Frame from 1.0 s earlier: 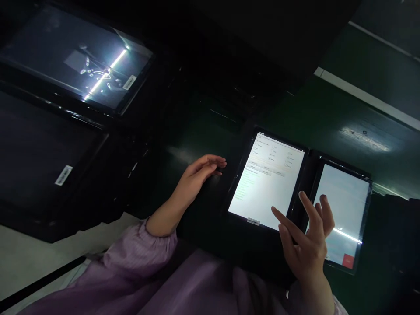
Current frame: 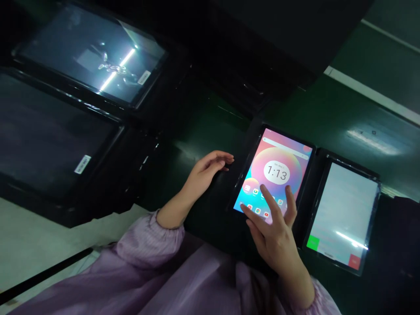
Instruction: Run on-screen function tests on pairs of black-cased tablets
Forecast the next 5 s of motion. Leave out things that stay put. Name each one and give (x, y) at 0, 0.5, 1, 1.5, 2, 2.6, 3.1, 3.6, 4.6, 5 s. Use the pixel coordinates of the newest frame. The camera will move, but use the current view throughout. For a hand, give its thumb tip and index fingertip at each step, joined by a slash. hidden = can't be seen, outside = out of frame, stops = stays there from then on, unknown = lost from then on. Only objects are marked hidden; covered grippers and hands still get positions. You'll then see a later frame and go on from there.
left hand: (226, 162)/(232, 159) (226, 163)/(231, 160) (225, 165)/(230, 162) (207, 154)/(206, 156) (207, 150)/(209, 152) (255, 171)/(242, 139) (246, 164)/(242, 142) (249, 155)/(251, 138) (258, 142)/(259, 127) (253, 151)/(260, 129)
right hand: (252, 217)/(243, 207) (264, 213)/(256, 203) (293, 201)/(286, 189) (295, 185)/(288, 177) (294, 187)/(289, 177) (291, 190)/(283, 181) (298, 185)/(290, 179) (311, 196)/(312, 181) (297, 198)/(310, 181) (300, 198)/(311, 181)

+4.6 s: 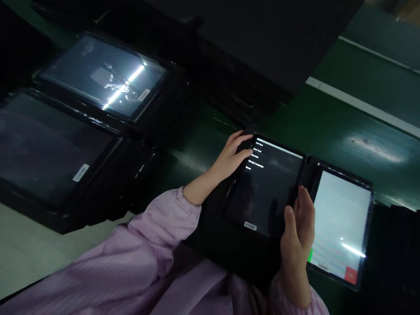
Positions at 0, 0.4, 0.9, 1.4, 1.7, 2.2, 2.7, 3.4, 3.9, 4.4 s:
black tablet with barcode sticker: (49, 151) (49, 151) (49, 151) (49, 151) (49, 151) (49, 151) (49, 151) (49, 151) (49, 151) (58, 151)
black tablet with barcode sticker: (102, 77) (102, 77) (102, 77) (102, 77) (102, 77) (102, 77) (102, 77) (102, 77) (102, 77) (120, 81)
black foam sheet: hidden hidden hidden hidden hidden hidden hidden hidden (60, 119) (71, 118)
left hand: (250, 151)/(252, 137) (246, 159)/(253, 139) (245, 160)/(253, 140) (252, 163)/(253, 139) (250, 153)/(252, 139) (253, 147)/(252, 135) (245, 164)/(249, 144) (247, 159)/(248, 144) (199, 155)/(198, 143) (18, 197)/(23, 184)

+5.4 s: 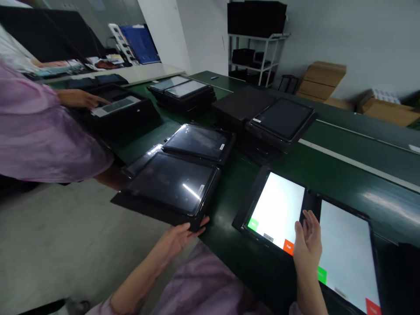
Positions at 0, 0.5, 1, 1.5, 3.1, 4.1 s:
black tablet with barcode sticker: (172, 184) (199, 201) (233, 223) (275, 208) (278, 205) (278, 205)
black tablet with barcode sticker: (199, 143) (244, 190) (329, 278) (341, 242) (345, 242) (345, 242)
black foam sheet: (187, 162) (224, 197) (275, 247) (306, 226) stops
right hand: (295, 220)/(305, 212) (300, 223)/(298, 212) (367, 279)/(363, 262) (364, 239)/(370, 230) (395, 273)/(387, 256) (402, 290)/(400, 268)

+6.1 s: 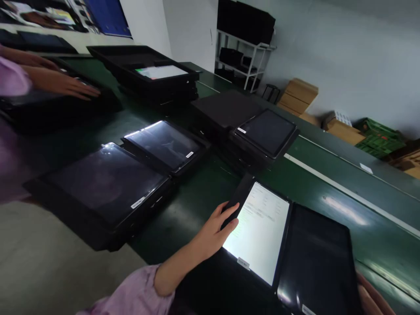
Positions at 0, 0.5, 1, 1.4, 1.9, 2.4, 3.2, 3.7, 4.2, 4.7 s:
black tablet with barcode sticker: hidden (297, 245) (224, 79) (227, 108) (231, 125) stops
left hand: (236, 217)/(237, 205) (245, 272)/(244, 222) (193, 85)/(196, 76) (209, 96)/(203, 86) (217, 204)/(226, 203) (223, 210)/(235, 211) (223, 210)/(235, 210) (224, 210)/(235, 209) (224, 210)/(234, 208) (162, 173)/(178, 166)

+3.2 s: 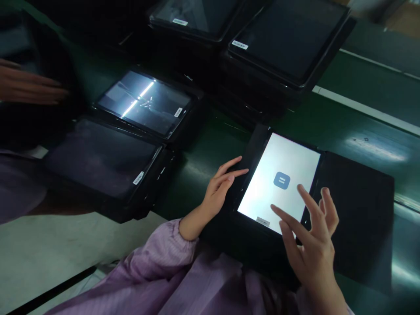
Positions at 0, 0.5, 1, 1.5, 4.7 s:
left hand: (232, 173)/(247, 171) (233, 173)/(247, 170) (233, 173)/(246, 170) (137, 142)/(161, 129) (259, 145)/(259, 133)
right hand: (285, 219)/(274, 209) (312, 190)/(304, 183) (310, 189)/(302, 183) (306, 196)/(296, 188) unknown

